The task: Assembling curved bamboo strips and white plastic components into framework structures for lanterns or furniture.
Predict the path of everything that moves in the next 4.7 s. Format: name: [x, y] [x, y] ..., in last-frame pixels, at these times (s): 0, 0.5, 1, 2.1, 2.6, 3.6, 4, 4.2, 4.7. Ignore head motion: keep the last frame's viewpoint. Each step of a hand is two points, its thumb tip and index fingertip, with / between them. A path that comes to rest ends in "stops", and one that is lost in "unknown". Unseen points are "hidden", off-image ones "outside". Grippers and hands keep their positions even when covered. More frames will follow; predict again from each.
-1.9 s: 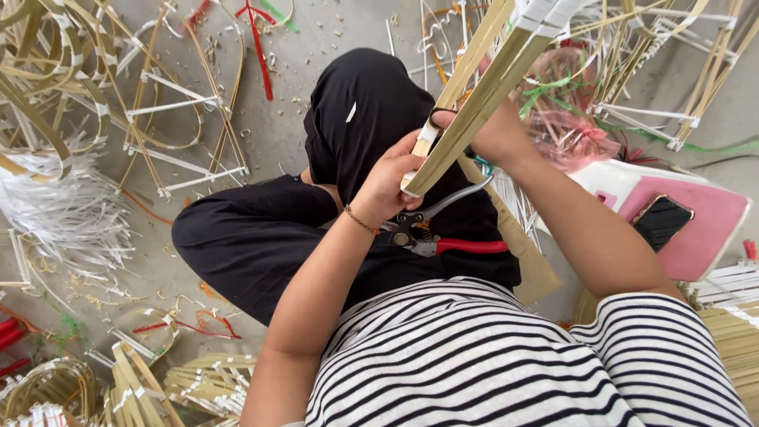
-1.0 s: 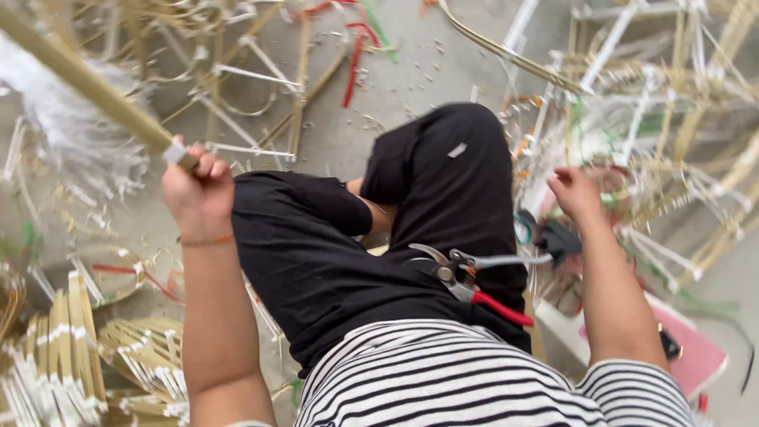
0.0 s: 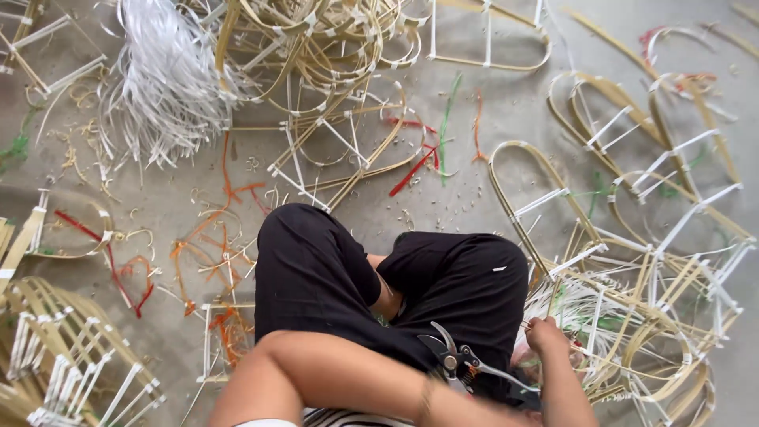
U-shaped bamboo frame with white crossbars: [548, 231] [536, 246] [591, 270] [677, 343] [502, 273] [453, 257] [427, 263] [429, 268] [447, 242]
knotted green plastic string: [569, 318] [569, 318] [611, 351] [393, 355] stops
right hand: [527, 330]/[529, 324] [578, 329]/[587, 319] [691, 300]/[677, 305] outside/[746, 381] [592, 293]/[592, 260] [479, 307]/[492, 265] [462, 336]/[477, 286] [472, 327]/[491, 281] [475, 319]/[518, 263]

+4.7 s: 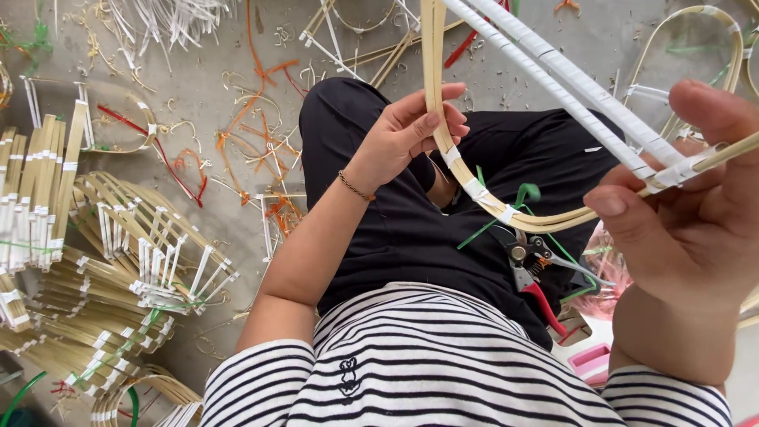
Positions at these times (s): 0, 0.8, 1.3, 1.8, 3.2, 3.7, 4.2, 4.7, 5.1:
U-shaped bamboo frame with white crossbars: [569, 83] [532, 83] [512, 121] [567, 141] [474, 127] [477, 122] [508, 175] [527, 123] hidden
left hand: [435, 114]/[459, 90] [416, 90]/[443, 61] [437, 162]/[441, 131] [454, 220]/[445, 201] outside [362, 17]/outside [422, 190]/[419, 127] [421, 175]/[420, 128] outside
right hand: [599, 184]/[691, 102] [596, 147]/[619, 78] [555, 148]/[575, 83] [677, 106]/[671, 66] [572, 173]/[582, 121] [585, 150]/[591, 94] [622, 143]/[609, 90] [645, 120]/[630, 96] [663, 131]/[662, 110]

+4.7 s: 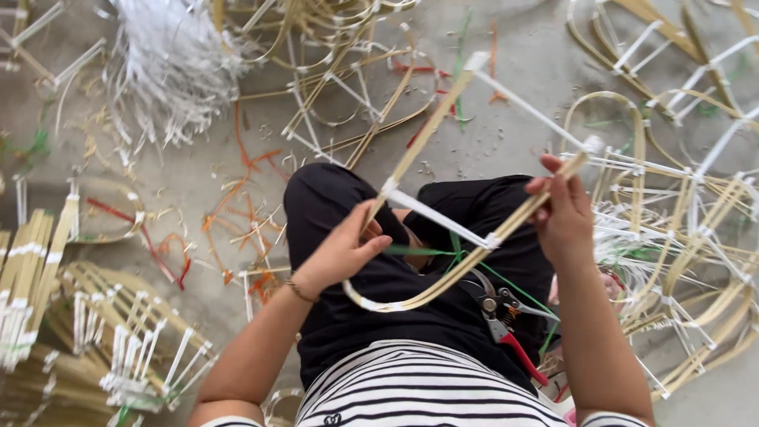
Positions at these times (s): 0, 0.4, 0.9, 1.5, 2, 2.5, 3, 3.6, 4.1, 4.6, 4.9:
U-shaped bamboo frame with white crossbars: hidden hidden [609, 176] [615, 157] [581, 198] [460, 145] [471, 152] [430, 133] [527, 234] [515, 222] [505, 231]
knotted green plastic string: [454, 253] [454, 253] [454, 253] [454, 253] [454, 253] [454, 253] [454, 253] [676, 262] [403, 177] stops
left hand: [388, 241]/[382, 202] [300, 19]/[287, 6] [302, 186]/[291, 162] [321, 207]/[304, 178] [482, 167]/[518, 113] [387, 148]/[390, 122] [387, 163]/[396, 144] [348, 148]/[374, 135] [465, 287]/[484, 268] [441, 265]/[452, 246] [428, 274]/[437, 260]
right hand: [560, 178]/[545, 161] [581, 184]/[578, 168] [575, 224]/[581, 218] [570, 206]/[573, 204] [695, 236]/[700, 233] [644, 197]/[632, 160] [509, 196]/[510, 165] [679, 216]/[652, 213] [569, 178]/[545, 149] [573, 163]/[544, 151] [556, 173]/[527, 162]

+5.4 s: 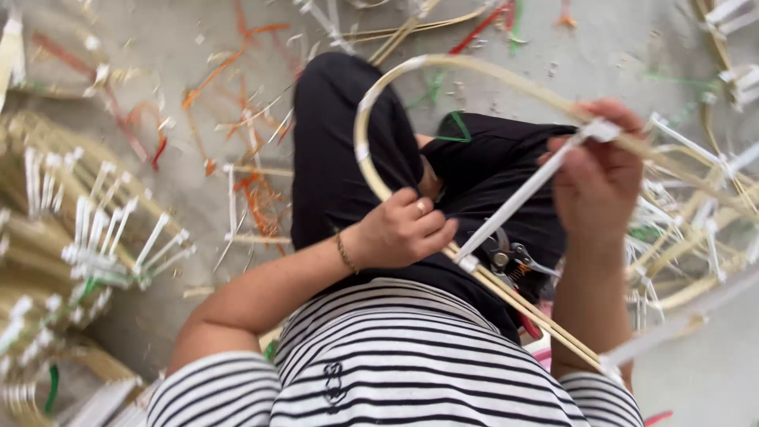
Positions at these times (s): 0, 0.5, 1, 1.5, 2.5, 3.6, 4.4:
U-shaped bamboo frame with white crossbars: [546, 213] [205, 152] [225, 180] [241, 178] hidden [232, 178] [232, 178]
U-shaped bamboo frame with white crossbars: hidden hidden hidden hidden [641, 207] [538, 107] [503, 130]
left hand: [443, 235]/[449, 220] [153, 155]/[153, 156] [235, 221]/[226, 216] [239, 219]/[235, 217] [304, 120]/[274, 81] [439, 138]/[439, 95] [414, 125]/[418, 84]
right hand: [570, 151]/[598, 111] [601, 146]/[596, 137] [584, 145]/[580, 135] [583, 144]/[576, 134] [565, 218]/[575, 215] [572, 200]/[575, 167] [540, 218]/[578, 171]

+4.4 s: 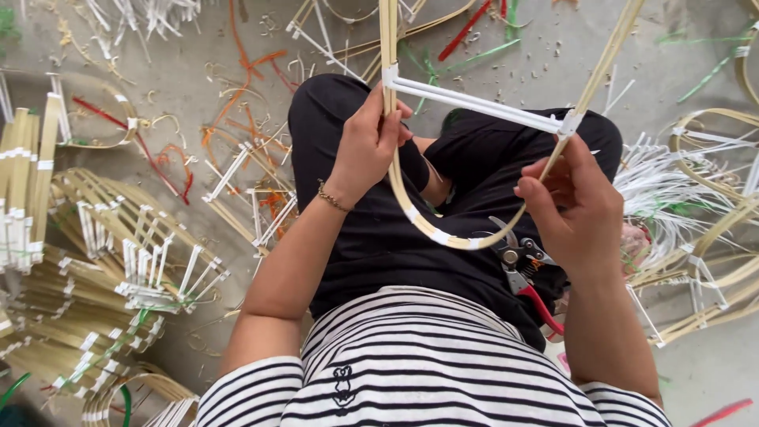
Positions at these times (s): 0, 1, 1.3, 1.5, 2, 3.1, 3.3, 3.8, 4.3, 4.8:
U-shaped bamboo frame with white crossbars: [480, 101] [565, 139] [561, 134] [556, 127] [484, 77] [524, 118] [495, 105] [521, 106] [499, 40] [604, 135]
dark gray cloth glove: [572, 255] [572, 255] [572, 255] [572, 255] [572, 255] [514, 170] [452, 137] [496, 86] [501, 141] [472, 134]
left hand: [398, 111]/[395, 72] [470, 218]/[462, 137] [472, 220]/[469, 136] [465, 138]/[446, 75] [451, 95]/[463, 77] [469, 160]/[480, 135] [453, 169]/[462, 155] [441, 182]/[458, 155] [386, 111]/[377, 67] [440, 178]/[452, 165]
right hand: [527, 180]/[558, 129] [582, 155]/[594, 117] [570, 151]/[583, 119] [612, 149]/[641, 110] [615, 243]/[623, 234] [515, 174]/[518, 163] [470, 131]/[479, 132] [486, 97]/[499, 86] [516, 152]/[493, 111] [492, 118]/[490, 106]

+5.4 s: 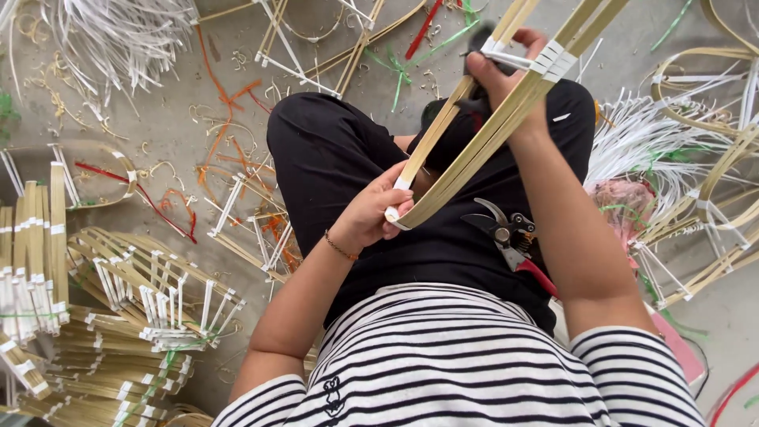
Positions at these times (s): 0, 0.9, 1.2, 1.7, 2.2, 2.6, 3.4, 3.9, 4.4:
U-shaped bamboo frame with white crossbars: [522, 71] [484, 125] [400, 149] [419, 159] [400, 144] [423, 167] [397, 124] [469, 158] [439, 163]
dark gray cloth glove: [477, 83] [493, 138] [439, 158] [456, 142] [432, 163] [431, 148] [463, 157] [483, 125] [447, 132]
left hand: [409, 193]/[422, 162] [394, 210]/[406, 204] [415, 166]/[424, 165] [410, 181]/[420, 192] [412, 179]/[417, 183] [416, 192]/[421, 194] [325, 154]/[320, 115] [402, 162]/[404, 175] [422, 190]/[428, 197]
right hand: [462, 73]/[491, 51] [495, 78]/[487, 71] [430, 127]/[420, 118] [448, 104]/[471, 72] [434, 136]/[421, 128] [444, 123]/[442, 102] [468, 127]/[448, 124] [480, 114]/[474, 100] [440, 131]/[466, 101]

